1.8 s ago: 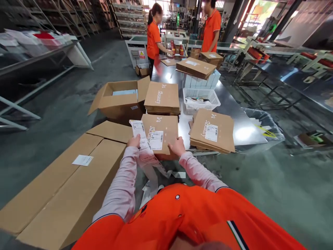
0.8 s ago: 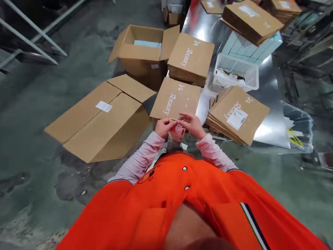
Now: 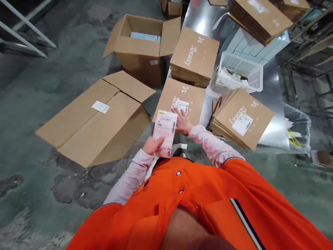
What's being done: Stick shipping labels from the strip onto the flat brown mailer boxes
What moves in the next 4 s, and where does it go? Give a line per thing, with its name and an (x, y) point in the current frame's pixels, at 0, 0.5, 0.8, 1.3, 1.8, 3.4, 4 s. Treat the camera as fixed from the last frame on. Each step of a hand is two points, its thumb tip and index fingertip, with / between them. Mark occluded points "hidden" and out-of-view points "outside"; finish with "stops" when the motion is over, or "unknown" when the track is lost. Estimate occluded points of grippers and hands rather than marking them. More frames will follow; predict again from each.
strip of shipping labels: (164, 133) (165, 110) (181, 105) (181, 135) (175, 136) (167, 96) (187, 129)
flat brown mailer box: (180, 104) (182, 103) (252, 104) (251, 121) (251, 121) (251, 121) hidden
flat brown mailer box: hidden hidden (180, 104) (180, 104) (180, 104) (212, 92) (256, 122)
left hand: (166, 138)/(165, 139) (168, 98)/(166, 101) (183, 105)/(179, 99) (183, 133)/(179, 125) (179, 129)/(176, 127) (169, 104)/(166, 96) (180, 138)/(180, 126)
right hand: (169, 127)/(169, 114) (196, 119)/(199, 116) (265, 128)/(267, 126) (185, 132)/(187, 131) (176, 126)/(177, 127) (227, 120)/(227, 113) (181, 135)/(178, 128)

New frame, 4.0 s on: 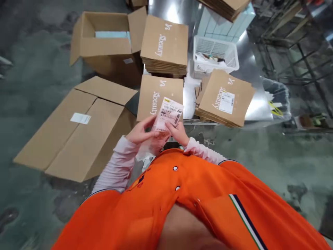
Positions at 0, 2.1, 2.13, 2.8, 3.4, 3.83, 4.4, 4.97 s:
strip of shipping labels: (166, 119) (150, 108) (153, 109) (164, 127) (150, 137) (146, 112) (146, 99) (161, 130)
flat brown mailer box: hidden (163, 99) (163, 99) (163, 99) (163, 99) (163, 101) (231, 94) (238, 100)
left hand: (160, 130)/(159, 118) (155, 112)/(156, 112) (155, 112)/(156, 112) (161, 118)/(159, 124) (150, 142)/(151, 143) (144, 101)/(143, 102) (149, 107)/(146, 103) (160, 119)/(157, 124)
right hand: (161, 126)/(159, 121) (212, 118)/(223, 105) (200, 123)/(210, 106) (160, 117)/(162, 118) (152, 114)/(150, 101) (176, 115)/(182, 111) (237, 106)/(247, 102) (160, 120)/(161, 118)

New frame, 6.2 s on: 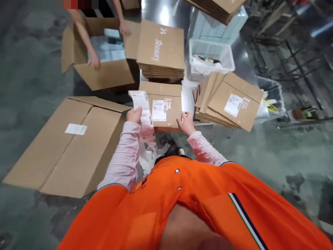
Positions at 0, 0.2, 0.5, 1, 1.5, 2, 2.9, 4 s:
strip of shipping labels: (144, 116) (148, 103) (164, 115) (167, 130) (160, 131) (143, 133) (154, 113) (159, 129)
flat brown mailer box: (161, 105) (193, 75) (235, 99) (235, 100) (235, 100) (235, 100) hidden hidden
flat brown mailer box: hidden (160, 103) (160, 103) (160, 103) (160, 103) (160, 106) (239, 102) (239, 102)
left hand: (142, 108)/(142, 109) (149, 102)/(148, 101) (163, 114)/(160, 112) (166, 125)/(165, 127) (164, 141)/(162, 139) (135, 115)/(136, 119) (159, 122)/(155, 118) (164, 136)/(161, 135)
right hand: (177, 116)/(180, 112) (224, 104)/(227, 95) (231, 112)/(245, 102) (167, 124)/(167, 122) (159, 101)/(162, 98) (167, 126)/(165, 122) (231, 108)/(232, 101) (159, 104)/(160, 103)

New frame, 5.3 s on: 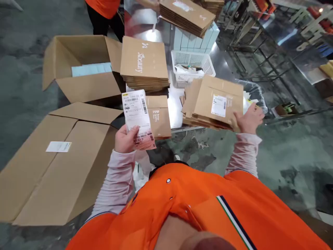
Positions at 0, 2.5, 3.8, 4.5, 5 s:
strip of shipping labels: (138, 119) (123, 114) (147, 140) (135, 133) (126, 117)
flat brown mailer box: (219, 101) (226, 105) hidden hidden hidden
flat brown mailer box: (156, 116) (182, 87) (220, 102) (220, 102) hidden
flat brown mailer box: hidden (142, 115) (142, 115) (148, 117) (219, 86)
left hand: (141, 126)/(139, 123) (121, 115)/(124, 116) (150, 149)/(149, 148) (131, 122)/(131, 124) (134, 123)/(128, 121)
right hand: (233, 106)/(243, 104) (210, 110)/(212, 102) (147, 113)/(149, 109) (164, 128)/(169, 124) (234, 104)/(241, 96)

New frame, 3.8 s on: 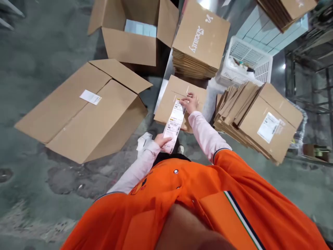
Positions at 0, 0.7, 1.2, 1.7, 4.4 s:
strip of shipping labels: (173, 127) (165, 116) (174, 101) (180, 133) (182, 115)
flat brown mailer box: (180, 103) (185, 106) (298, 110) (283, 129) hidden
left hand: (176, 138)/(172, 135) (166, 104)/(165, 105) (180, 111)/(171, 105) (183, 132)/(179, 127) (182, 120)/(181, 117)
right hand: (182, 100)/(185, 96) (193, 123)/(198, 120) (302, 138)/(314, 131) (187, 128)/(186, 124) (233, 128)/(237, 124)

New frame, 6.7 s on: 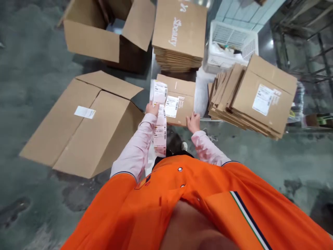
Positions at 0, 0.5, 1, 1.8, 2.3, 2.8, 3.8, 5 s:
strip of shipping labels: hidden hidden (180, 126) (170, 127) (161, 127) (153, 104) (174, 129) (154, 106)
flat brown mailer box: (175, 101) (282, 72) (266, 98) (266, 98) (266, 98) (266, 98) hidden hidden
flat brown mailer box: hidden (173, 101) (173, 101) (173, 101) (174, 102) (186, 81) (278, 97) (278, 97)
flat brown mailer box: hidden hidden hidden hidden hidden hidden (172, 101) (175, 90)
right hand: (188, 117)/(191, 113) (310, 109)/(314, 100) (179, 130)/(177, 128) (172, 98)/(173, 96) (172, 127)/(168, 121) (219, 109)/(223, 99) (173, 121)/(175, 121) (197, 110)/(199, 102)

